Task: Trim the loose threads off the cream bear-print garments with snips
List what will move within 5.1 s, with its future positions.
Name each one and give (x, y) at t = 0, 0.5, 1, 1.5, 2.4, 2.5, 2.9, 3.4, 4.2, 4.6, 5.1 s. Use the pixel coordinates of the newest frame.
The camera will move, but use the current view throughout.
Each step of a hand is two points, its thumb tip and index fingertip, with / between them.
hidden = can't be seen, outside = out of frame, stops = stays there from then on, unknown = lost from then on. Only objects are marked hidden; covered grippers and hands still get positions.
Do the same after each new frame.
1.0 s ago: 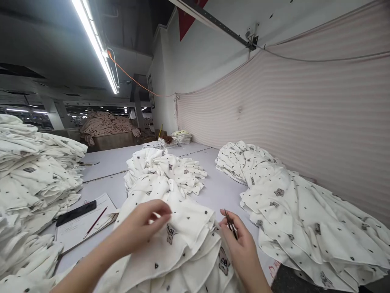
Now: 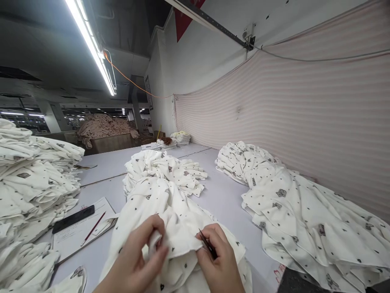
black thread snips: (208, 245) (204, 266) (197, 265) (196, 243) (193, 257) (193, 257) (195, 254) (199, 257) (204, 262) (205, 261) (192, 251)
cream bear-print garment: (174, 236) (165, 239) (163, 241) (164, 234) (163, 236) (163, 236) (165, 236) (174, 243) (171, 242) (170, 242) (167, 240)
left hand: (168, 243)/(165, 238) (162, 262)/(169, 265) (162, 260)/(169, 264) (176, 248)/(179, 251) (176, 246)/(177, 248) (176, 246)/(178, 248) (182, 248)/(182, 252) (175, 212)/(176, 206) (167, 270)/(174, 251) (167, 260)/(170, 258) (175, 248)/(180, 244)
right hand: (200, 247)/(195, 248) (197, 262)/(190, 252) (189, 261)/(182, 256) (189, 241)/(189, 242) (185, 255)/(182, 247) (185, 255)/(181, 247) (182, 251)/(180, 253) unknown

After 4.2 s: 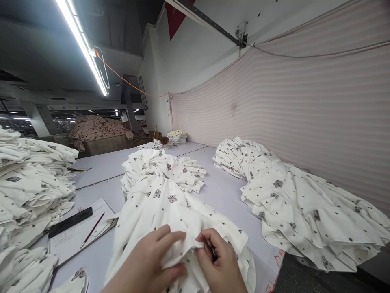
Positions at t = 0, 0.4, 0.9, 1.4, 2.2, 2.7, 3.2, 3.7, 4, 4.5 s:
black thread snips: (210, 249) (212, 247) (198, 240) (201, 245) (243, 255) (263, 242) (234, 263) (219, 245) (215, 254) (213, 264)
cream bear-print garment: (177, 232) (176, 232) (173, 230) (171, 229) (159, 258) (186, 245) (195, 245) (175, 234) (179, 237) (180, 239)
left hand: (175, 258)/(181, 241) (174, 249)/(177, 247) (182, 236)/(186, 234) (184, 232)/(186, 235) (132, 175)/(150, 183) (231, 247)/(234, 246) (197, 222)/(189, 235) (194, 251)/(199, 232) (182, 248)/(185, 248) (176, 254)/(175, 268)
right hand: (201, 246)/(199, 248) (201, 240)/(197, 243) (190, 236)/(186, 238) (192, 243)/(187, 235) (236, 250)/(235, 257) (250, 237)/(245, 234) (229, 260)/(224, 235) (209, 240)/(204, 243) (209, 255)/(205, 248) (207, 263)/(198, 252)

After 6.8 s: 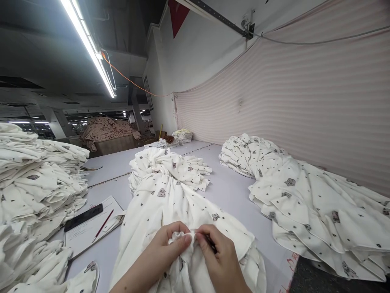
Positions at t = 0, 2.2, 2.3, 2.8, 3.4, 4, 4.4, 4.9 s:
black thread snips: (209, 242) (246, 218) (235, 214) (233, 253) (244, 233) (232, 266) (239, 257) (232, 251)
cream bear-print garment: (182, 232) (163, 239) (180, 253) (189, 236) (192, 233) (181, 231) (179, 228) (177, 228)
left hand: (193, 233)/(191, 240) (126, 190)/(128, 187) (177, 223)/(177, 210) (196, 217)/(198, 220) (180, 236)/(174, 238) (202, 246)/(209, 247) (202, 245)/(207, 245) (200, 244)/(205, 244)
right hand: (200, 235)/(196, 239) (235, 211)/(235, 220) (223, 209)/(223, 216) (228, 246)/(226, 225) (233, 228)/(229, 231) (231, 259)/(219, 245) (231, 258)/(224, 243) (225, 250)/(218, 246)

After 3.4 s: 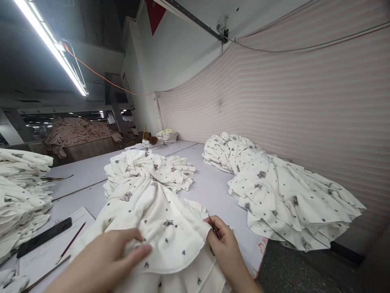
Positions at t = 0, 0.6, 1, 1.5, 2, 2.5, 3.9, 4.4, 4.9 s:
black thread snips: (214, 228) (199, 262) (206, 252) (199, 247) (194, 228) (189, 231) (194, 227) (203, 198) (182, 242)
cream bear-print garment: (161, 236) (150, 235) (149, 233) (147, 233) (146, 234) (143, 229) (148, 231) (127, 262) outside
left hand: (147, 241)/(142, 244) (173, 247)/(180, 247) (172, 246)/(178, 245) (171, 246)/(175, 245) (167, 238)/(167, 233) (171, 234)/(173, 238) (170, 232)/(177, 229) (80, 190)/(91, 189) (22, 239)/(75, 216)
right hand: (204, 225)/(201, 228) (199, 255)/(188, 243) (198, 254)/(193, 240) (192, 247)/(186, 244) (182, 224)/(178, 225) (177, 226)/(173, 233) (185, 228)/(184, 212) (195, 193)/(196, 202) (167, 239)/(169, 222)

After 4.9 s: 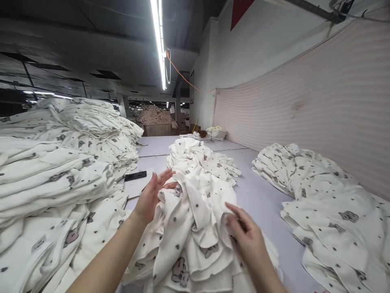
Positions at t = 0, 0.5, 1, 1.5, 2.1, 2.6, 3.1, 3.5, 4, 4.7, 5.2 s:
black thread snips: (238, 223) (224, 203) (231, 216) (228, 223) (244, 224) (279, 274) outside (280, 259) (277, 259) (277, 258) (268, 253)
cream bear-print garment: (192, 228) (192, 227) (200, 221) (203, 215) (196, 221) (194, 223) (204, 215) (208, 214) (213, 210) (212, 209) (209, 208)
left hand: (158, 169)/(173, 169) (179, 213)/(161, 186) (183, 212)/(178, 185) (210, 231)/(210, 189) (177, 180)/(174, 182) (161, 179)/(162, 179) (232, 243)/(232, 245) (252, 251)/(256, 240) (238, 240)/(251, 243) (240, 238)/(253, 243) (241, 238)/(251, 240)
right hand: (226, 214)/(227, 203) (216, 201)/(214, 201) (221, 206)/(220, 201) (217, 214)/(214, 208) (238, 215)/(224, 210) (269, 265)/(261, 262) (255, 278)/(250, 263) (273, 252)/(267, 247) (272, 256)/(262, 244) (268, 252)/(259, 245) (269, 254)/(260, 241)

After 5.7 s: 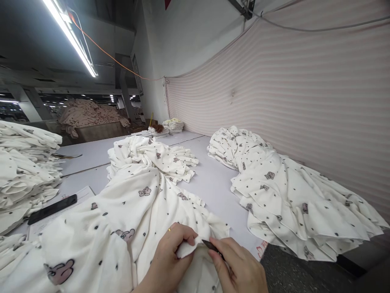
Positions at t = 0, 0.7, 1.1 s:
black thread snips: (215, 251) (209, 238) (205, 239)
left hand: (187, 248)/(191, 248) (192, 238)/(192, 238) (180, 220)/(178, 223)
right hand: (210, 252)/(205, 240) (206, 235)/(201, 233) (196, 233)/(190, 229)

